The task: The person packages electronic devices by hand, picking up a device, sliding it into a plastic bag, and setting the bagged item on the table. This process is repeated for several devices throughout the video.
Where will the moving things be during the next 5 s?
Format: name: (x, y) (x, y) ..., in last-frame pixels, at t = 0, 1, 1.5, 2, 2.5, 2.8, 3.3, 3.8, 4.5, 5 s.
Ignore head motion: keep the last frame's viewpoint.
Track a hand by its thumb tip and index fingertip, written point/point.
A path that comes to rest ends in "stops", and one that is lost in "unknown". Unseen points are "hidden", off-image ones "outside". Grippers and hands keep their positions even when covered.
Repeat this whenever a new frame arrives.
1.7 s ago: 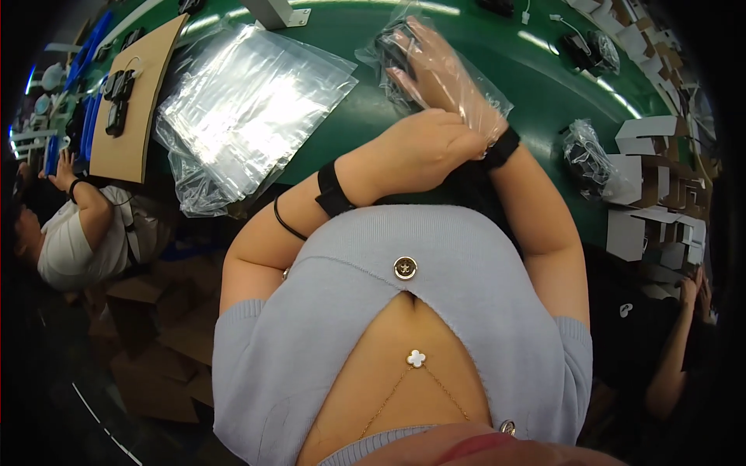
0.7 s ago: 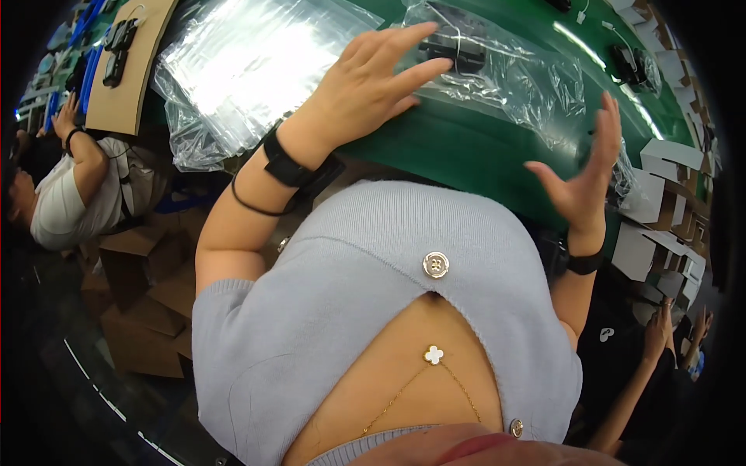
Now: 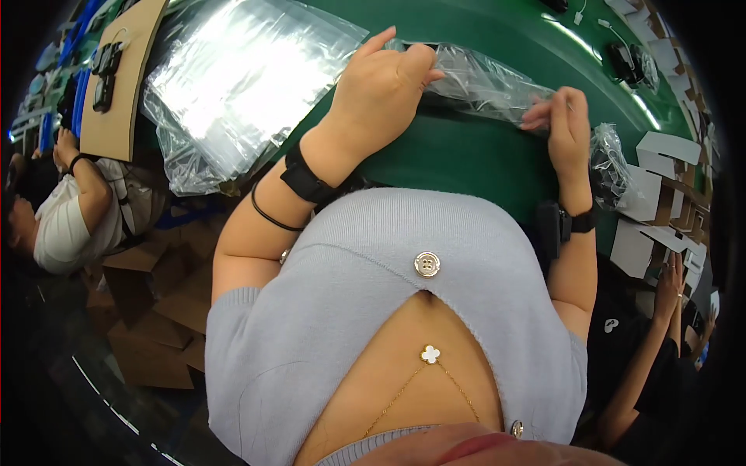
black device with white cable: (438, 77) (470, 69) outside outside stops
clear plastic bag: (478, 84) (486, 68) outside outside stops
black device with white cable: (621, 61) (621, 61) (632, 63) (539, 7) (403, 5) (391, 10) outside (406, 36) (474, 63) (475, 72)
left hand: (433, 76)/(422, 72) (449, 75)/(463, 35) outside (546, 45)/outside outside (401, 20)/(413, 2) (370, 0)/outside (400, 57)/(387, 15) (311, 80)/(289, 62) (310, 71)/(304, 77)
right hand: (552, 98)/(548, 97) (491, 16)/outside (620, 63)/(638, 51) outside outside outside (423, 31)/(414, 28) (435, 20)/outside (494, 54)/(472, 48) (494, 62)/(472, 53)

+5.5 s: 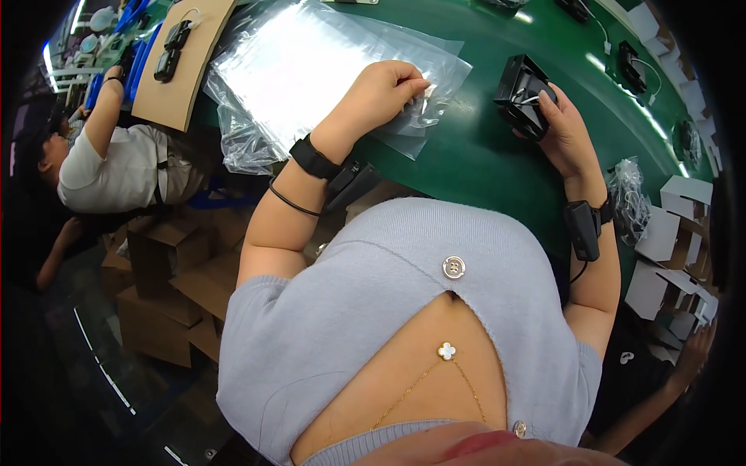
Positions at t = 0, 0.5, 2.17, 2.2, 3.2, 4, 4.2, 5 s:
black device with white cable: (526, 97) (454, 96) (495, 67) (497, 66) (518, 98) (501, 100) (507, 109) (524, 97)
clear plastic bag: (390, 87) (405, 88) (506, 77) (509, 77) (555, 108) (535, 117) (541, 118) (534, 97)
left hand: (425, 89)/(419, 93) (407, 59)/(414, 65) (545, 173)/(549, 168) (545, 176)/(548, 169) (461, 82)/(461, 68) (478, 102)/(471, 90) (500, 99)/(491, 82) (521, 109)/(541, 84)
right hand: (540, 89)/(523, 79) (462, 88)/(452, 79) (504, 77)/(515, 56) (504, 80)/(515, 57) (629, 182)/(613, 146) (596, 162)/(594, 157) (594, 132)/(586, 138) (528, 40)/(517, 43)

